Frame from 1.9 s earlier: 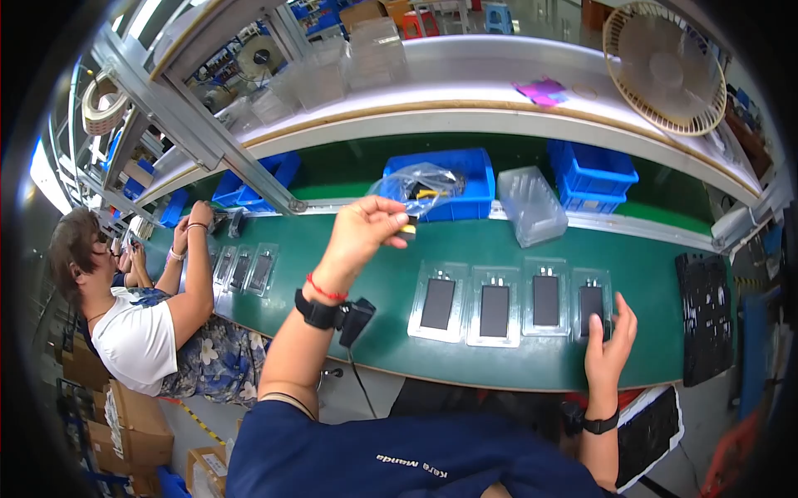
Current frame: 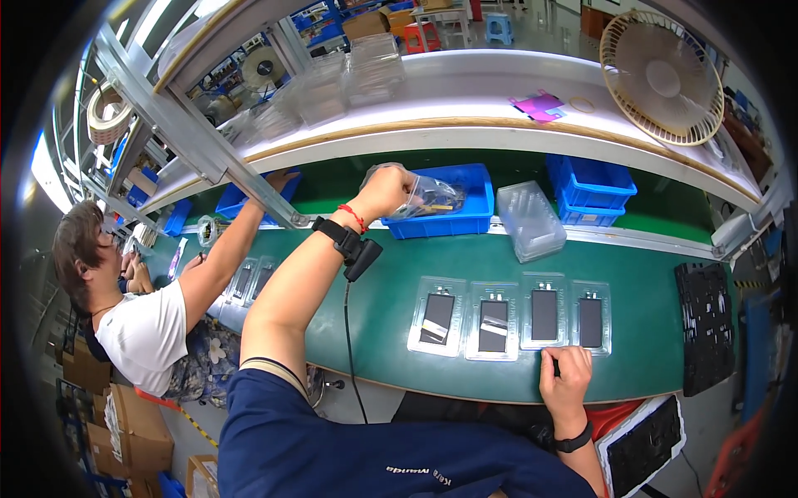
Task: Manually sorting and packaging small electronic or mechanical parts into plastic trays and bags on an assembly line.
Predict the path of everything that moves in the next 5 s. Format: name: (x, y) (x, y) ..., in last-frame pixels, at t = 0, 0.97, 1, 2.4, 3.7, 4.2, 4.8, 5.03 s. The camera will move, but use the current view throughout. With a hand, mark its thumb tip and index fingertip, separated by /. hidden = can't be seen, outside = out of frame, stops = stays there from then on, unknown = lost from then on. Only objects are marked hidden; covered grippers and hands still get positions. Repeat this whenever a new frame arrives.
clear tray with black battery: (436, 317) (436, 317) (436, 317) (303, 289) (283, 292) stops
clear tray with black battery: (493, 324) (493, 324) (493, 324) (340, 296) (310, 298) stops
clear tray with black battery: (544, 312) (544, 312) (544, 312) (379, 291) (350, 287) stops
clear tray with black battery: (590, 320) (590, 320) (590, 320) (422, 301) (390, 303) stops
large black molded tray: (704, 326) (704, 326) (704, 326) (704, 326) (742, 395) (654, 452) (655, 444) (655, 444)
small black adhesive strip: hidden (560, 326) (560, 328) (355, 297) stops
small black adhesive strip: hidden (492, 319) (493, 320) hidden hidden hidden hidden (387, 312)
left hand: (417, 199)/(410, 193) (504, 331)/(502, 309) (504, 333)/(501, 309) (342, 325)/(329, 293) (533, 328)/(541, 321) (530, 329)/(537, 323) (545, 337)/(552, 329) (543, 337)/(548, 329)
right hand: (548, 354)/(551, 356) (552, 304)/(558, 296) (554, 304)/(562, 296) (406, 335)/(412, 290) (711, 396)/(727, 391) (633, 430)/(640, 437) (687, 437)/(692, 443) (677, 302)/(690, 292)

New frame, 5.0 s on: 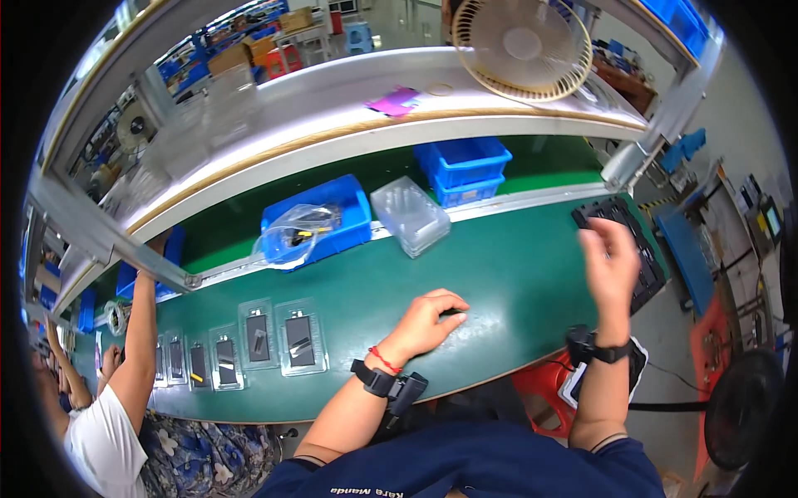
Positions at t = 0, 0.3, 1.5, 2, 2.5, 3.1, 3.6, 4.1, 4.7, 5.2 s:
clear plastic blister tray: hidden hidden (552, 267) (560, 274) (560, 274) (560, 274) (537, 275) stops
clear plastic blister tray: hidden hidden (496, 269) (496, 269) (496, 269) (504, 290) (493, 293) stops
clear plastic blister tray: hidden hidden (477, 294) (435, 306) (418, 313) (440, 303) stops
clear plastic blister tray: hidden hidden (473, 299) (423, 306) (390, 318) stops
left hand: (465, 319)/(467, 309) (472, 317)/(476, 308) (455, 289)/(456, 296) (410, 319)/(413, 320) (371, 323)/(374, 327) (438, 359)/(432, 323) (426, 362)/(419, 328) (460, 380)/(466, 352) (474, 369)/(479, 338) (397, 357)/(391, 342)
right hand: (588, 242)/(598, 229) (412, 246)/(428, 185) (537, 289)/(567, 257) (414, 333)/(429, 296) (410, 320)/(426, 285) (497, 325)/(514, 284) (512, 320)/(533, 289) (634, 263)/(645, 257) (622, 273)/(630, 266) (583, 250)/(588, 229)

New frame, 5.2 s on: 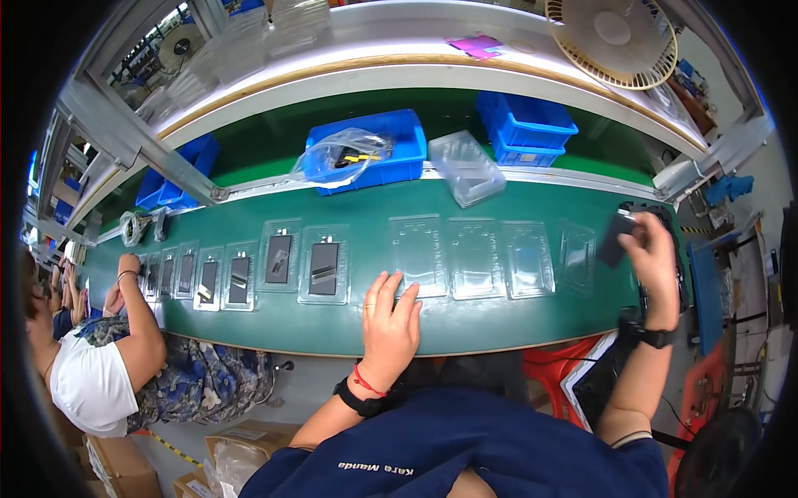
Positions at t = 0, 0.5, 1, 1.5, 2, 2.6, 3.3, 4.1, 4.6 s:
flat black battery: (614, 240) (410, 263) stops
flat black battery: (620, 233) (435, 232) (480, 261) (465, 264) stops
flat black battery: hidden hidden hidden hidden hidden (670, 232) (625, 240) (538, 256) (526, 260)
flat black battery: hidden hidden hidden hidden hidden hidden (641, 227) (553, 244) (586, 257)
left hand: (416, 305)/(414, 289) (418, 306)/(415, 290) (466, 324)/(466, 297) (455, 326)/(455, 299) (446, 326)/(448, 300) (450, 323)/(450, 298) (453, 322)/(454, 297) (515, 332)/(522, 291) (518, 334)/(525, 293)
right hand: (622, 242)/(630, 223) (426, 255)/(436, 213) (480, 255)/(496, 232) (652, 226)/(663, 225) (647, 229)/(663, 228) (679, 213)/(675, 217) (636, 234)/(647, 224) (541, 244)/(549, 231) (582, 241)/(588, 231)

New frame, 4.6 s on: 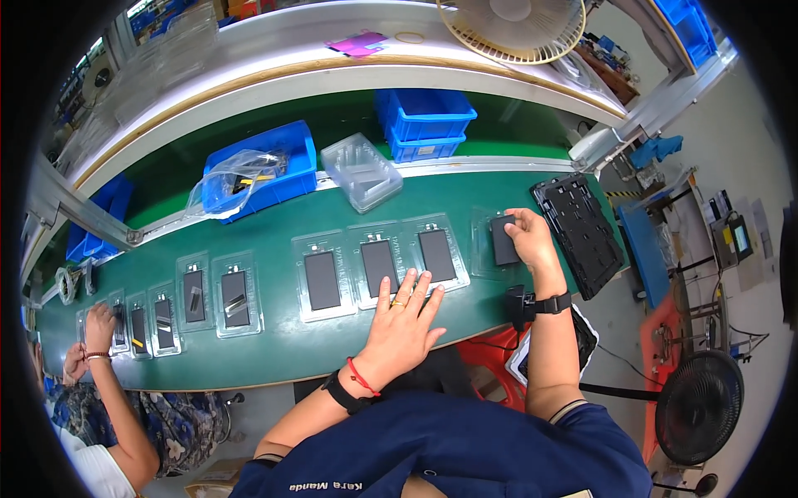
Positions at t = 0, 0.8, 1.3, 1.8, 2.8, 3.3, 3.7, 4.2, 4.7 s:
clear plastic blister tray: (500, 242) (500, 242) (489, 235) (466, 248) stops
flat black battery: (436, 255) (440, 256) (418, 263) stops
flat black battery: (504, 240) (494, 240) (489, 238) (466, 250) stops
small black adhesive strip: hidden hidden hidden hidden (222, 165) (320, 278) (299, 293) (306, 293) (312, 315)
small black adhesive strip: hidden hidden hidden hidden hidden hidden hidden (305, 285) (368, 266)
right hand: (497, 225)/(503, 214) (439, 243)/(447, 227) (460, 280)/(471, 242) (434, 293)/(432, 258) (435, 292)/(439, 252) (324, 257)/(321, 259) (307, 268)/(307, 272) (308, 273)/(309, 269) (364, 251)/(369, 248)

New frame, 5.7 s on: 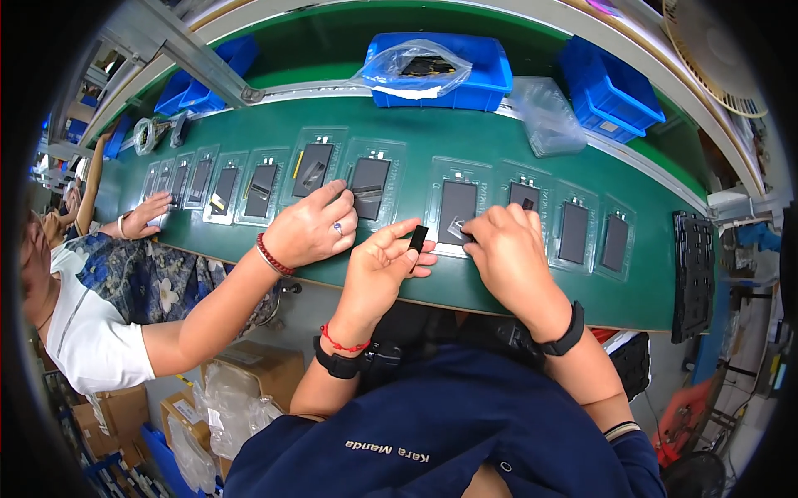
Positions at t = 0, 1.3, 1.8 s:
small black adhesive strip: (418, 239) (419, 240) (452, 247)
small black adhesive strip: (460, 232) (473, 248) (488, 242)
left hand: (417, 252)/(418, 221) (416, 242)/(411, 214) (443, 257)/(441, 210)
right hand: (473, 251)/(472, 232) (488, 254)/(489, 252) (477, 250)/(478, 230)

